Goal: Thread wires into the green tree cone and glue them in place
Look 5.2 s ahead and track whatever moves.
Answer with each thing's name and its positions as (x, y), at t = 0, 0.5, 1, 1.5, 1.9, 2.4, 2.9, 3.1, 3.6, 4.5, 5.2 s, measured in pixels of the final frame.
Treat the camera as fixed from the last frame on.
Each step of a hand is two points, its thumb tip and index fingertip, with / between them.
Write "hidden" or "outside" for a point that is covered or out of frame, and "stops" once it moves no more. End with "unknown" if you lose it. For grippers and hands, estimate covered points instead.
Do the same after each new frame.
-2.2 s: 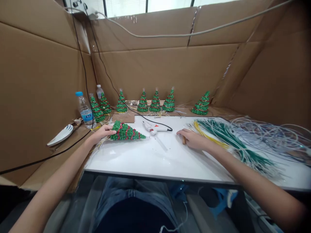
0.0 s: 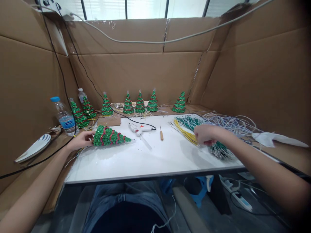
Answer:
thin yellow wire: hidden hidden hidden hidden (176, 114) (120, 132) (128, 144) (123, 150) hidden hidden (115, 134)
right hand: (205, 142)/(204, 144) (208, 119)/(208, 121) (214, 123)/(215, 123) (215, 117)/(214, 119) (186, 111)/(188, 114) (140, 116)/(141, 117) (143, 146)/(142, 142) (135, 152)/(139, 152) (133, 147)/(136, 148) (126, 143)/(126, 147) (125, 132)/(125, 135)

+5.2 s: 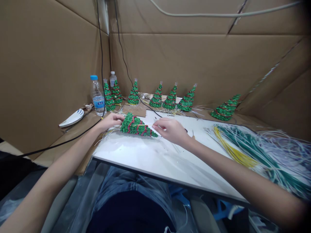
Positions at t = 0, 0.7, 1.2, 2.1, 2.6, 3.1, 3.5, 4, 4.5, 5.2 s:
thin yellow wire: (143, 126) (143, 123) (143, 127) (136, 124) (142, 125) (141, 124) (135, 125) (139, 124) (137, 124) (134, 125)
left hand: (123, 125)/(128, 123) (126, 124)/(130, 123) (125, 126)/(126, 127) (127, 128)/(130, 130) (127, 129)/(130, 128) unknown
right hand: (155, 126)/(153, 129) (154, 121)/(153, 124) (155, 128)/(156, 132) (143, 126)/(143, 128) (152, 124)/(150, 126) (151, 124)/(149, 127) (141, 123)/(140, 127) (151, 125)/(146, 127) (144, 124)/(140, 126) (139, 124)/(136, 127)

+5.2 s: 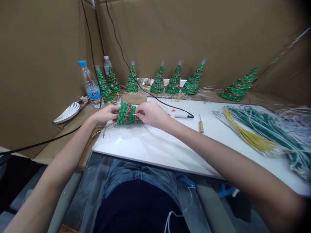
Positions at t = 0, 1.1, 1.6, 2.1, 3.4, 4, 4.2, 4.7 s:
green tree cone with red garland: (132, 115) (132, 115) (134, 115) (135, 122) stops
white hot glue gun: (174, 112) (174, 112) (174, 112) (170, 112) (174, 107) (161, 119) (159, 120) (158, 121)
thin yellow wire: (133, 115) (143, 114) hidden hidden hidden hidden hidden hidden
left hand: (123, 121)/(124, 119) (120, 120)/(118, 121) (129, 121)/(128, 120) (129, 126)/(125, 126) (131, 125)/(126, 126) (130, 126)/(126, 126) stops
right hand: (139, 114)/(136, 117) (150, 113)/(149, 115) (171, 111)/(170, 112) (174, 110)/(172, 111) (175, 108)/(173, 107) (161, 120)/(162, 120) stops

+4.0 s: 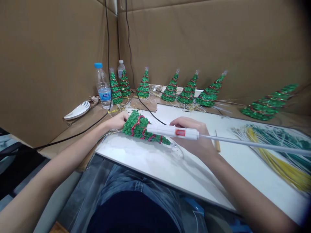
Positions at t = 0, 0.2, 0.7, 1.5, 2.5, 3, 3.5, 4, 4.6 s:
white hot glue gun: (173, 131) (170, 132) (167, 133) (167, 132) (168, 133) (171, 133) (176, 134) (185, 134) (193, 135)
right hand: (171, 131)/(172, 131) (172, 131)/(170, 131) (172, 131)/(171, 132) (172, 131)/(172, 133) (175, 132)/(172, 132) (173, 132)/(171, 133) (177, 132)/(174, 133) stops

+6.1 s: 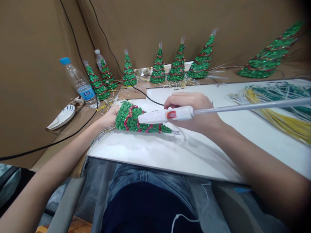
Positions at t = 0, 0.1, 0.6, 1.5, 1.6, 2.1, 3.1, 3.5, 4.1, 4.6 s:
white hot glue gun: (166, 116) (167, 114) (167, 112) (166, 112) (167, 113) (167, 113) (167, 110) (185, 90) (173, 107) (165, 107)
right hand: (170, 113)/(169, 113) (168, 112)/(170, 114) (168, 112)/(172, 115) (170, 111)/(170, 115) (171, 111)/(171, 115) (170, 112)/(171, 114) (161, 116)/(169, 113) (177, 95)/(177, 95) (180, 105)/(172, 98) (171, 104)/(164, 99)

